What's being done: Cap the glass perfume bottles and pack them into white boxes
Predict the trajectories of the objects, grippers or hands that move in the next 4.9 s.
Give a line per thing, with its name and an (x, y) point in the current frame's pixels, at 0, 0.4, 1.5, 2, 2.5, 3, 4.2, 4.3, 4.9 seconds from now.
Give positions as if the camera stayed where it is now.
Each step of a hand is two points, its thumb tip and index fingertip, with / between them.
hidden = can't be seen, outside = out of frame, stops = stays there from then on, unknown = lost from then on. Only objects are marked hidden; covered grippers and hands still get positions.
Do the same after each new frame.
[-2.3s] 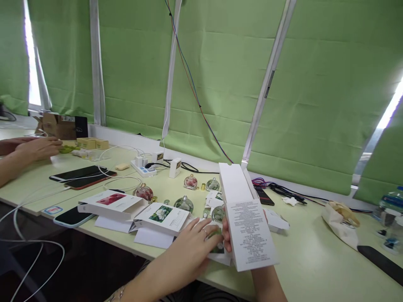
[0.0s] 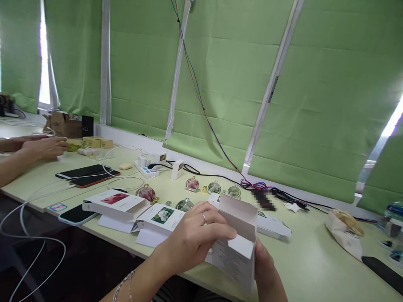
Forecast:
white perfume box with printed text: (236, 247) (234, 265) (222, 257) (219, 258) (218, 259) (222, 260) (277, 238) stops
left hand: (217, 228)/(237, 238) (213, 252)/(234, 266) (206, 254)/(214, 258) (204, 256)/(213, 250) (205, 256)/(216, 245) (207, 268)/(219, 251) (196, 188)/(203, 179) (201, 171)/(205, 164) (192, 184)/(192, 182)
right hand: (254, 241)/(226, 224) (257, 268)/(260, 250) (249, 259)/(240, 267) (239, 257)/(232, 240) (235, 260)/(227, 241) (236, 271)/(222, 232) (289, 238)/(300, 215) (287, 237)/(301, 215) (297, 229)/(313, 207)

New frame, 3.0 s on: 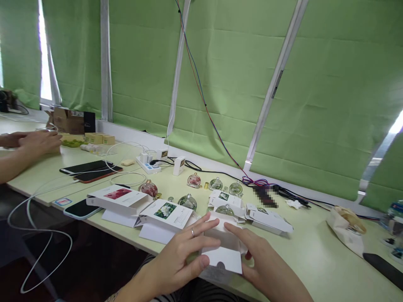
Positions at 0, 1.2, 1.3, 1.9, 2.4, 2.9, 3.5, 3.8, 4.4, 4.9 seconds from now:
white perfume box with printed text: (224, 254) (278, 234) stops
round pink glass perfume bottle: (194, 181) (194, 181) (194, 181) (193, 181) (205, 171) (219, 250) (211, 253) stops
left hand: (209, 261)/(220, 246) (198, 184)/(205, 175) (202, 166)/(206, 160) (193, 180)/(193, 178) (206, 173)/(203, 171) (206, 261)/(211, 253) (212, 211)/(214, 202) (207, 178)/(208, 176) (200, 190)/(201, 188) (211, 196)/(215, 197)
right hand: (237, 264)/(223, 227) (289, 233)/(301, 212) (288, 233)/(303, 211) (298, 225)/(315, 204) (281, 223)/(282, 206) (226, 262)/(225, 256) (221, 259)/(219, 254) stops

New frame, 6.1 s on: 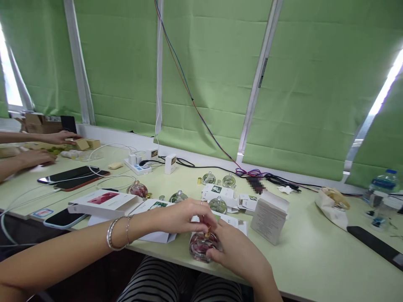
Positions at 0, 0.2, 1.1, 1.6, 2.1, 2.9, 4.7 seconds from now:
left hand: (209, 230)/(218, 229) (209, 232)/(215, 233) (204, 239)/(211, 235) (203, 237)/(205, 240) (202, 234)/(200, 244) (201, 235)/(202, 243) (206, 179)/(206, 176)
right hand: (211, 253)/(204, 235) (211, 254)/(205, 237) (211, 252)/(206, 239) (212, 252)/(205, 240) (211, 252)/(206, 239) (213, 250)/(207, 237) (209, 254)/(206, 244)

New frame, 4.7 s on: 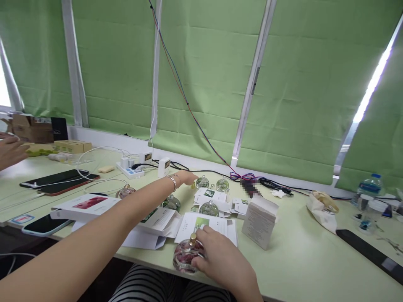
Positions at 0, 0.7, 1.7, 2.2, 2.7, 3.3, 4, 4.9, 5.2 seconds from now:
white perfume box with printed text: (259, 222) (259, 222) (259, 222) (259, 222) (259, 222) (261, 221) (190, 259) (192, 260) (194, 261)
round pink glass perfume bottle: (188, 256) (189, 253) (191, 252) (191, 254) (201, 240) (297, 204) (194, 230) (198, 238) (199, 241)
gold bottle cap: (193, 185) (198, 183) (194, 242) (203, 233) (211, 224) (329, 206) (223, 219) (197, 232) (194, 237)
left hand: (199, 183)/(199, 180) (198, 188)/(201, 187) (189, 262)/(199, 232) (190, 258)/(200, 237) (179, 279)/(179, 237) (255, 219)/(256, 208) (181, 253)/(190, 252) (183, 257)/(192, 241) (185, 256)/(192, 240)
right hand: (197, 261)/(195, 250) (198, 258)/(196, 249) (199, 257)/(190, 240) (198, 257)/(190, 241) (205, 239)/(209, 237) (301, 203)/(307, 209) (207, 231)/(209, 218) (203, 243)/(192, 230) (206, 239)/(193, 249)

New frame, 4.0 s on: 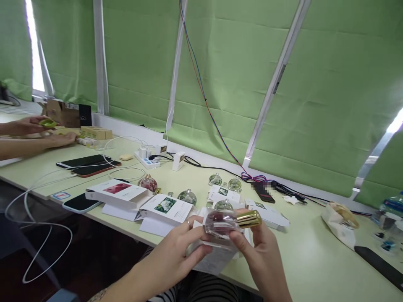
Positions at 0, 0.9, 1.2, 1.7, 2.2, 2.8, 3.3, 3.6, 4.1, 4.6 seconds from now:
round pink glass perfume bottle: (220, 225) (221, 233) (220, 235) (220, 239) (220, 240) (220, 241) hidden hidden hidden hidden
gold bottle cap: (249, 219) (219, 227) (215, 231) (220, 233) (221, 234) (221, 235) hidden hidden hidden hidden
left hand: (206, 244)/(213, 245) (203, 248)/(214, 235) (206, 247)/(213, 233) (206, 246)/(203, 225) (210, 237)/(213, 239) (212, 240)/(220, 233) (213, 225)/(205, 228) (210, 221)/(209, 224) (213, 228)/(207, 215) (210, 229)/(205, 224)
right hand: (234, 228)/(234, 215) (225, 238)/(216, 224) (229, 235)/(216, 242) (250, 239)/(244, 233) (238, 253)/(234, 242) (233, 249)/(222, 233) (234, 237)/(239, 241) (233, 230)/(237, 234) (233, 229)/(229, 224) (227, 230)/(221, 227)

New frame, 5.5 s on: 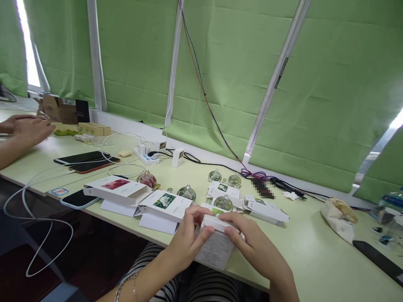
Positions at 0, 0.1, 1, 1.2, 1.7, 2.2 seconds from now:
white perfume box with printed text: (215, 243) (215, 244) (214, 245) (216, 245) (231, 241) (209, 163)
left hand: (210, 225)/(207, 216) (210, 226)/(212, 219) (210, 225)/(214, 229) (209, 228)/(212, 231) (231, 262)/(226, 234) (200, 154)/(207, 155)
right hand: (225, 227)/(217, 222) (225, 229)/(216, 221) (225, 231)/(217, 229) (234, 234)/(223, 235) (245, 247)/(236, 250) (283, 244)/(272, 236)

